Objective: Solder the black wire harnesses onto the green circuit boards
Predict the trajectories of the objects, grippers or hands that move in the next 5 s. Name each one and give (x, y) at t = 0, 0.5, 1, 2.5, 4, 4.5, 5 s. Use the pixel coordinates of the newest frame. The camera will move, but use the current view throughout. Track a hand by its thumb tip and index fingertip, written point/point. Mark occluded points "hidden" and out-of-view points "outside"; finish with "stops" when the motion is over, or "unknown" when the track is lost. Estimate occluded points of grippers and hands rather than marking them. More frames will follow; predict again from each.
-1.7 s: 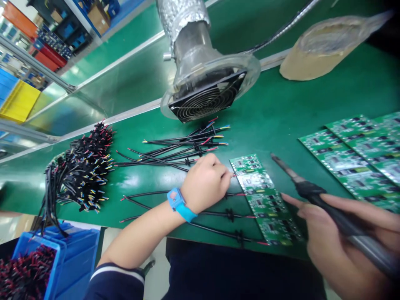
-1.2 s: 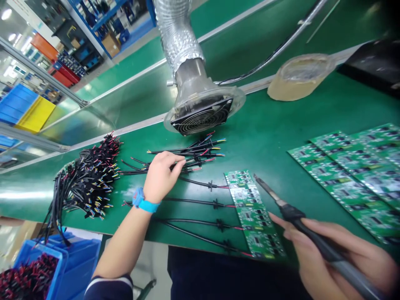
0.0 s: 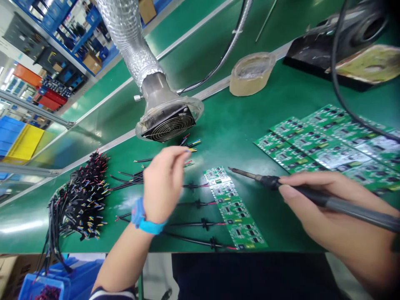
soldering iron: (309, 196) (308, 192) (303, 191) (306, 193) (350, 185) (323, 185) (309, 184)
black wire harness with multicolored leads: (184, 152) (177, 184) (178, 185) (177, 190) (173, 191) (177, 193) (168, 198)
left hand: (186, 158)/(189, 154) (223, 174)/(221, 176) (223, 173)/(222, 176) (219, 170)/(222, 178) (217, 169)/(221, 176) stops
right hand: (281, 183)/(282, 182) (278, 181)/(278, 181) (276, 181)/(275, 181) (277, 182)/(277, 181) (302, 170)/(299, 171) (283, 174)/(278, 172) (276, 172)/(269, 171)

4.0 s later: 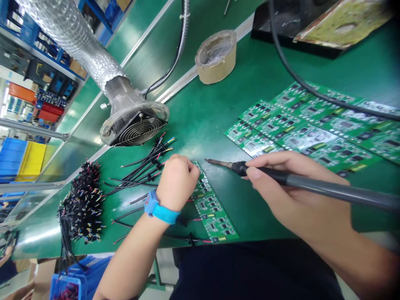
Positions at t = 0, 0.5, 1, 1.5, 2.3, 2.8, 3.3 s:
soldering iron: (288, 179) (269, 180) (255, 180) (258, 181) (261, 194) (247, 208) (268, 208)
black wire harness with multicolored leads: (153, 193) (156, 195) (148, 200) (147, 200) (153, 193) (150, 190) (150, 190)
black wire harness with multicolored leads: hidden hidden hidden hidden hidden (140, 164) (113, 176)
left hand: (190, 167)/(194, 174) (190, 168)/(195, 174) (189, 166)/(193, 173) (188, 165)/(192, 173) (189, 165)/(191, 172) (167, 144)/(167, 145) (128, 168)/(131, 165)
right hand: (250, 166)/(248, 167) (236, 171)/(233, 169) (227, 171)/(225, 169) (227, 174)/(225, 170) (240, 185)/(234, 170) (227, 201)/(224, 185) (257, 207)/(253, 194)

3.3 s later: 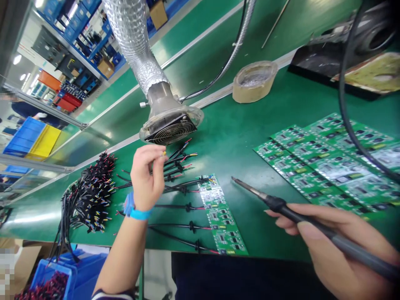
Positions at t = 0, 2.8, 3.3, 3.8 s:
soldering iron: (306, 223) (295, 226) (295, 222) (295, 218)
black wire harness with multicolored leads: (153, 163) (174, 207) stops
left hand: (168, 158)/(172, 156) (217, 196)/(218, 201) stops
right hand: (293, 220)/(289, 208) (281, 218)/(274, 213) unknown

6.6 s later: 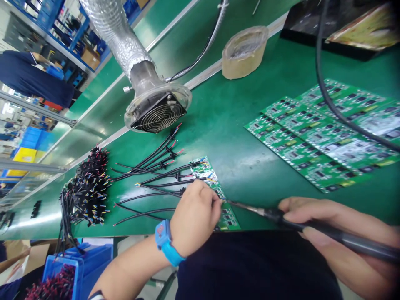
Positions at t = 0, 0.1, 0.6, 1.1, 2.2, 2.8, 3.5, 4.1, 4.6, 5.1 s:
soldering iron: (312, 228) (312, 227) (309, 225) (311, 220) (310, 214) (301, 210) hidden hidden (305, 195) (339, 215)
black wire harness with multicolored leads: (164, 210) (164, 209) (166, 209) (165, 209) (166, 209) (167, 209) (168, 210) (164, 202) stops
black wire harness with multicolored leads: hidden hidden hidden hidden hidden hidden hidden hidden (142, 165) (133, 173)
left hand: (217, 200)/(219, 203) (218, 199)/(218, 202) (217, 199)/(218, 202) (217, 199)/(218, 203) (215, 195)/(216, 202) (216, 196)/(217, 203) (215, 193)/(215, 200) (213, 191)/(210, 197) (172, 132)/(174, 137) (131, 174)/(130, 172)
right hand: (298, 225)/(289, 220) (299, 224)/(288, 218) (297, 220)/(284, 216) (300, 212)/(288, 211) (307, 209)/(294, 204) (285, 205)/(275, 201) unknown

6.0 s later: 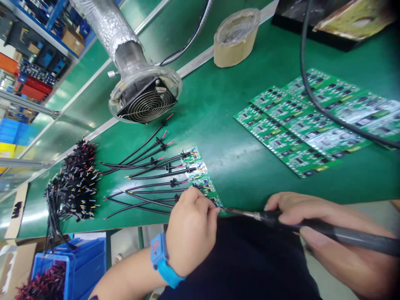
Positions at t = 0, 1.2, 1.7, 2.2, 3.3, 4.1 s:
soldering iron: (306, 226) hidden (303, 214) (300, 214) hidden (296, 208)
black wire harness with multicolored leads: (161, 204) (161, 207) (161, 207) (162, 207) (162, 210) (164, 216)
left hand: (214, 208)/(216, 212) (215, 208)/(215, 213) (214, 207)/(214, 212) (215, 206)/(218, 213) (213, 205)/(215, 211) (210, 215)/(215, 203)

